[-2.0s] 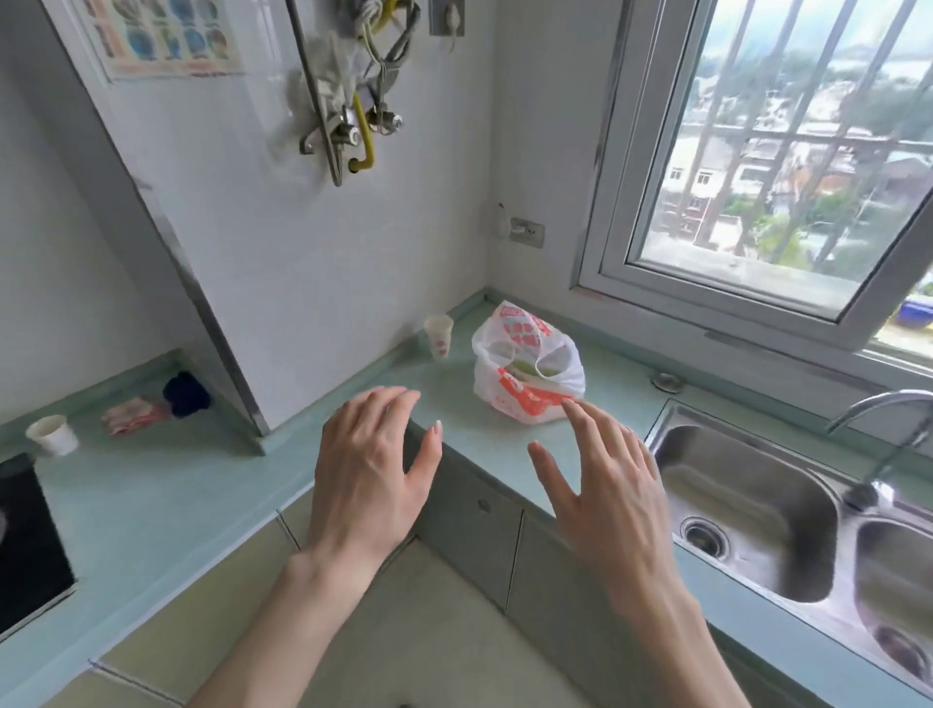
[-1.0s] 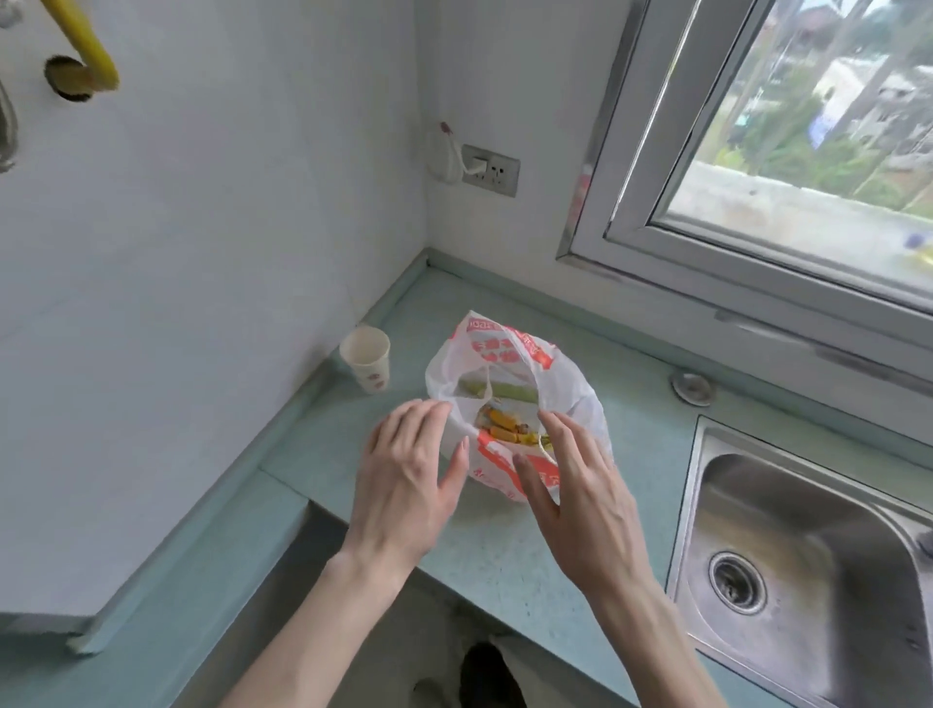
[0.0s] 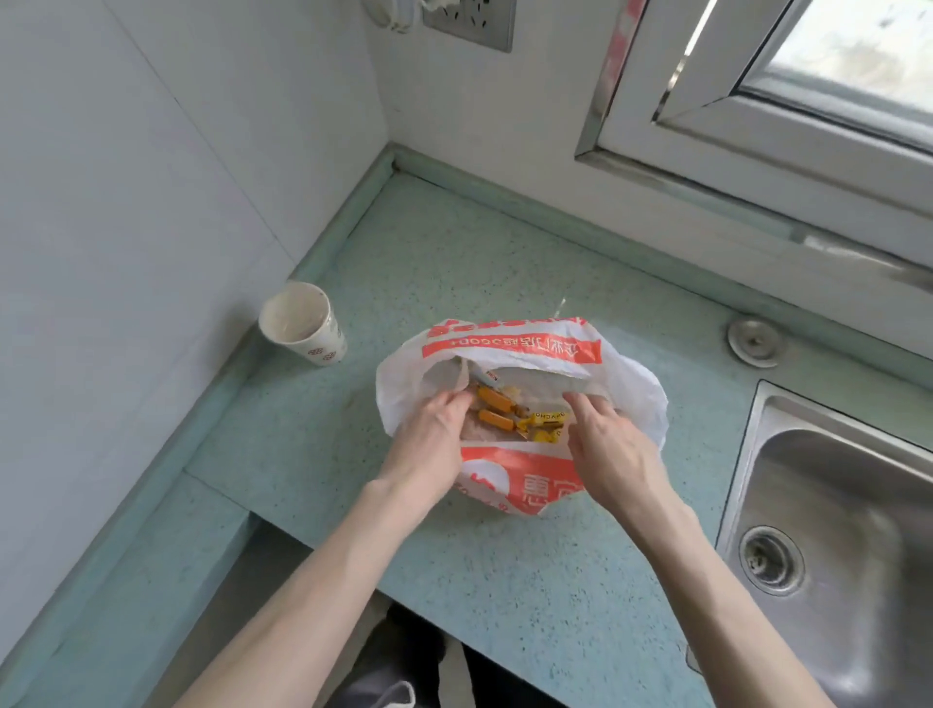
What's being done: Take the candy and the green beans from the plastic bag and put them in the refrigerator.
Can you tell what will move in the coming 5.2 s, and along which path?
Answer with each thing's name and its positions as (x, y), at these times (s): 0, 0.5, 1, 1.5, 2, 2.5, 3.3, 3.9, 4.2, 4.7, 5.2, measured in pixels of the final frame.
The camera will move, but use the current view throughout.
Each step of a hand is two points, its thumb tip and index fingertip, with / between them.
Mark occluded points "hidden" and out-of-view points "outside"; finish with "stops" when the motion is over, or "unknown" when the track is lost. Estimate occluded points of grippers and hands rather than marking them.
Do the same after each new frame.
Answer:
white and red plastic bag: (520, 412) (521, 416) (526, 413) (528, 418) (523, 415) (522, 422) (544, 423) (549, 430) (551, 427) (564, 410) (562, 426)
bunch of gold-wrapped candies: (496, 409) (496, 409) (496, 409) (516, 415) (523, 399) (508, 399) (529, 402) (481, 420) (490, 380) (474, 387) (502, 473)
yellow-wrapped candies: (542, 426) (542, 426) (542, 426) (542, 426) (540, 431) (538, 445) (541, 403) (584, 448) (597, 383) (587, 388) (540, 467)
left hand: (447, 425)/(475, 396) (486, 395)/(509, 355) (486, 420)/(500, 378) (478, 426)/(496, 389) (482, 425)/(503, 376) (501, 412)/(500, 388) (534, 410)/(527, 397) (502, 419)/(491, 400) (504, 373)/(491, 332) (490, 388)/(480, 367) (489, 484)/(492, 474)
right hand: (579, 428)/(570, 395) (545, 413)/(539, 367) (548, 368)/(543, 326) (560, 386)/(558, 348) (557, 435)/(545, 396) (556, 454)/(547, 420) (544, 413)/(553, 410) (543, 394)/(539, 400) (570, 380)/(570, 358) (579, 396)/(584, 378) (550, 470)/(557, 458)

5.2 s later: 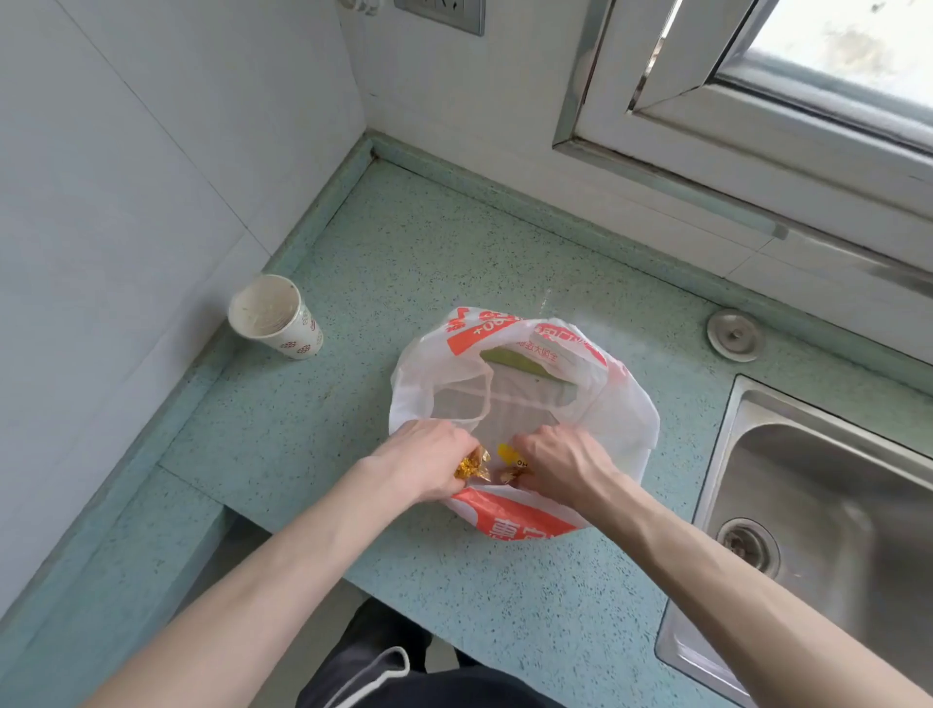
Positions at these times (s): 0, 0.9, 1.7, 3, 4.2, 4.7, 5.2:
white and red plastic bag: (522, 420) (538, 431) (538, 431) (538, 431) (538, 431) (538, 431) hidden
bunch of gold-wrapped candies: (471, 466) (480, 424) (461, 424) (451, 365) (717, 696) hidden hidden
yellow-wrapped candies: (513, 458) (561, 450) (554, 447) (589, 464) outside hidden hidden
green bean pod: (522, 363) (522, 363) (522, 363) (541, 428) outside hidden hidden
left hand: (458, 476)/(462, 466) (516, 426)/(505, 421) (490, 422)/(488, 421) (475, 377)/(476, 353) outside/(788, 682) unknown
right hand: (522, 461)/(529, 449) (512, 399)/(515, 416) (531, 392)/(530, 405) (530, 391)/(534, 408) outside unknown

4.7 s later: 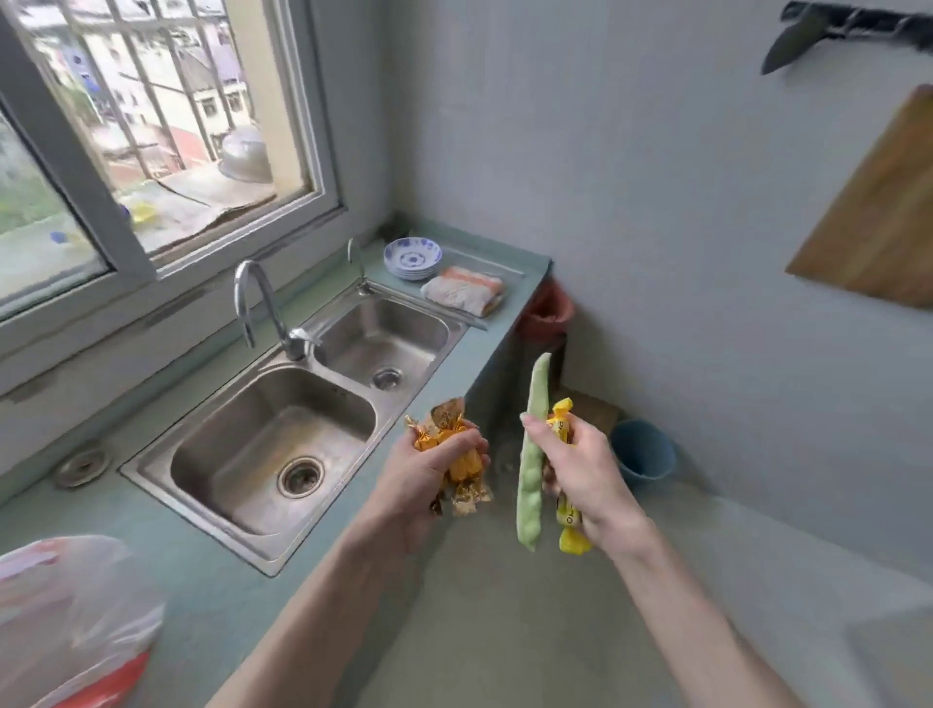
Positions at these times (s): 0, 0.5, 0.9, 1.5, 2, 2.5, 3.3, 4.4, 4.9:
bunch of gold-wrapped candies: (453, 455) (794, 442) outside outside outside outside hidden hidden outside
yellow-wrapped candies: (566, 477) outside outside outside outside hidden hidden hidden outside
green bean pod: (532, 453) (903, 461) outside outside outside hidden hidden hidden hidden
left hand: (481, 440)/(469, 430) (834, 431)/(824, 435) outside outside outside unknown
right hand: (523, 414)/(537, 444) (896, 419)/(917, 455) outside outside outside unknown

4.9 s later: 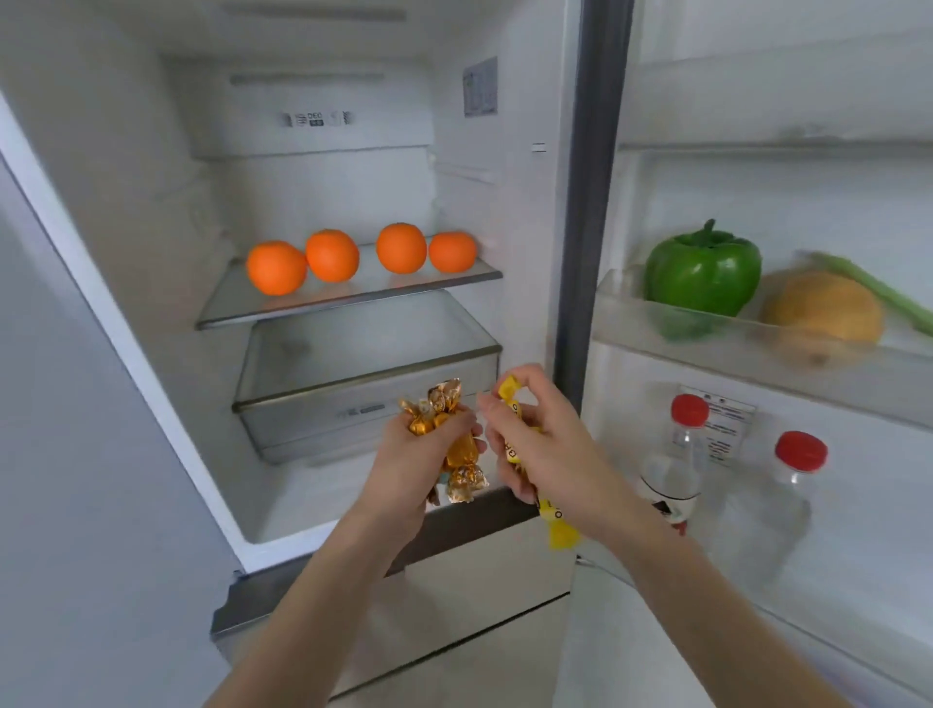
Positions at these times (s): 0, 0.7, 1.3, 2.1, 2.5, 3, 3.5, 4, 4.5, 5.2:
bunch of gold-wrapped candies: (452, 441) (364, 424) (335, 372) (351, 353) (350, 351) (351, 356) (337, 356) stops
yellow-wrapped candies: (528, 461) (401, 398) (361, 343) (376, 339) (377, 343) (377, 346) (368, 344) (373, 341) stops
left hand: (472, 411)/(472, 419) (388, 394)/(384, 402) (355, 346)/(347, 351) (362, 335)/(346, 332) (344, 333)/(331, 340) (339, 338)/(327, 350) (311, 348)/(299, 346) (318, 348)/(294, 340) (306, 347)/(308, 352) (310, 384)/(293, 368)
right hand: (480, 395)/(487, 394) (405, 344)/(399, 357) (368, 327)/(361, 329) (379, 336)/(375, 336) (385, 339)/(382, 324) (384, 336)/(384, 328) (343, 345)/(343, 342) (363, 340)/(363, 332) (384, 337)/(383, 335) (357, 371)/(370, 345)

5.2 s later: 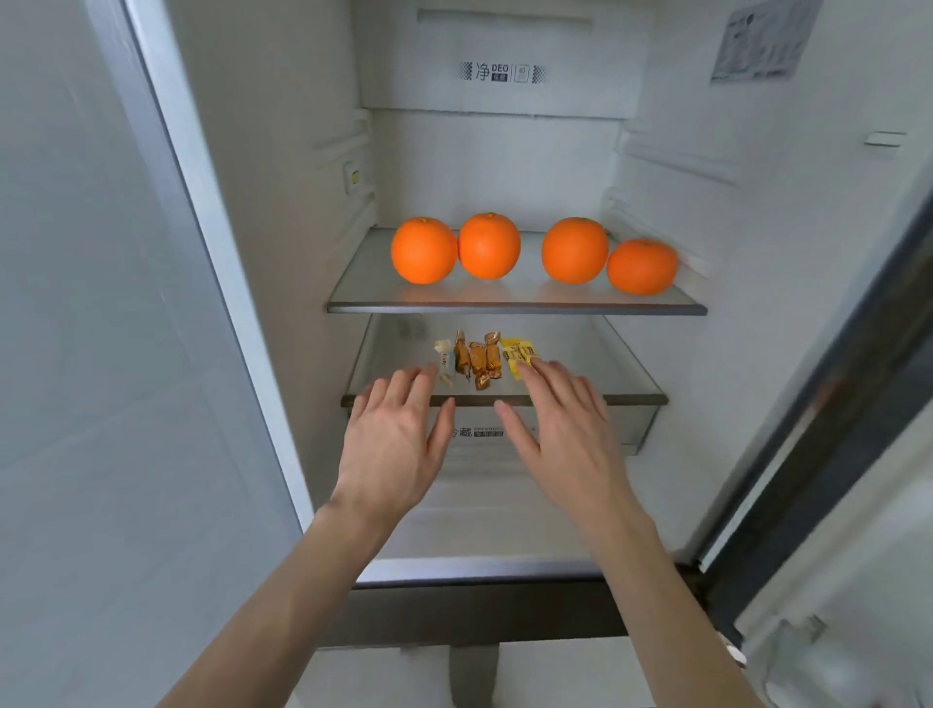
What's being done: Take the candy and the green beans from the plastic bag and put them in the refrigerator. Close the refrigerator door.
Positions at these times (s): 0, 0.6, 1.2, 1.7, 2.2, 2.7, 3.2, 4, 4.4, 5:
refrigerator door: (860, 584) (860, 584) (860, 584) (860, 584) (860, 584) (860, 584) outside (712, 501) (582, 388) (517, 239)
left hand: (445, 403)/(429, 375) (477, 555)/(445, 492) outside unknown
right hand: (506, 403)/(523, 367) (571, 571)/(612, 485) outside unknown

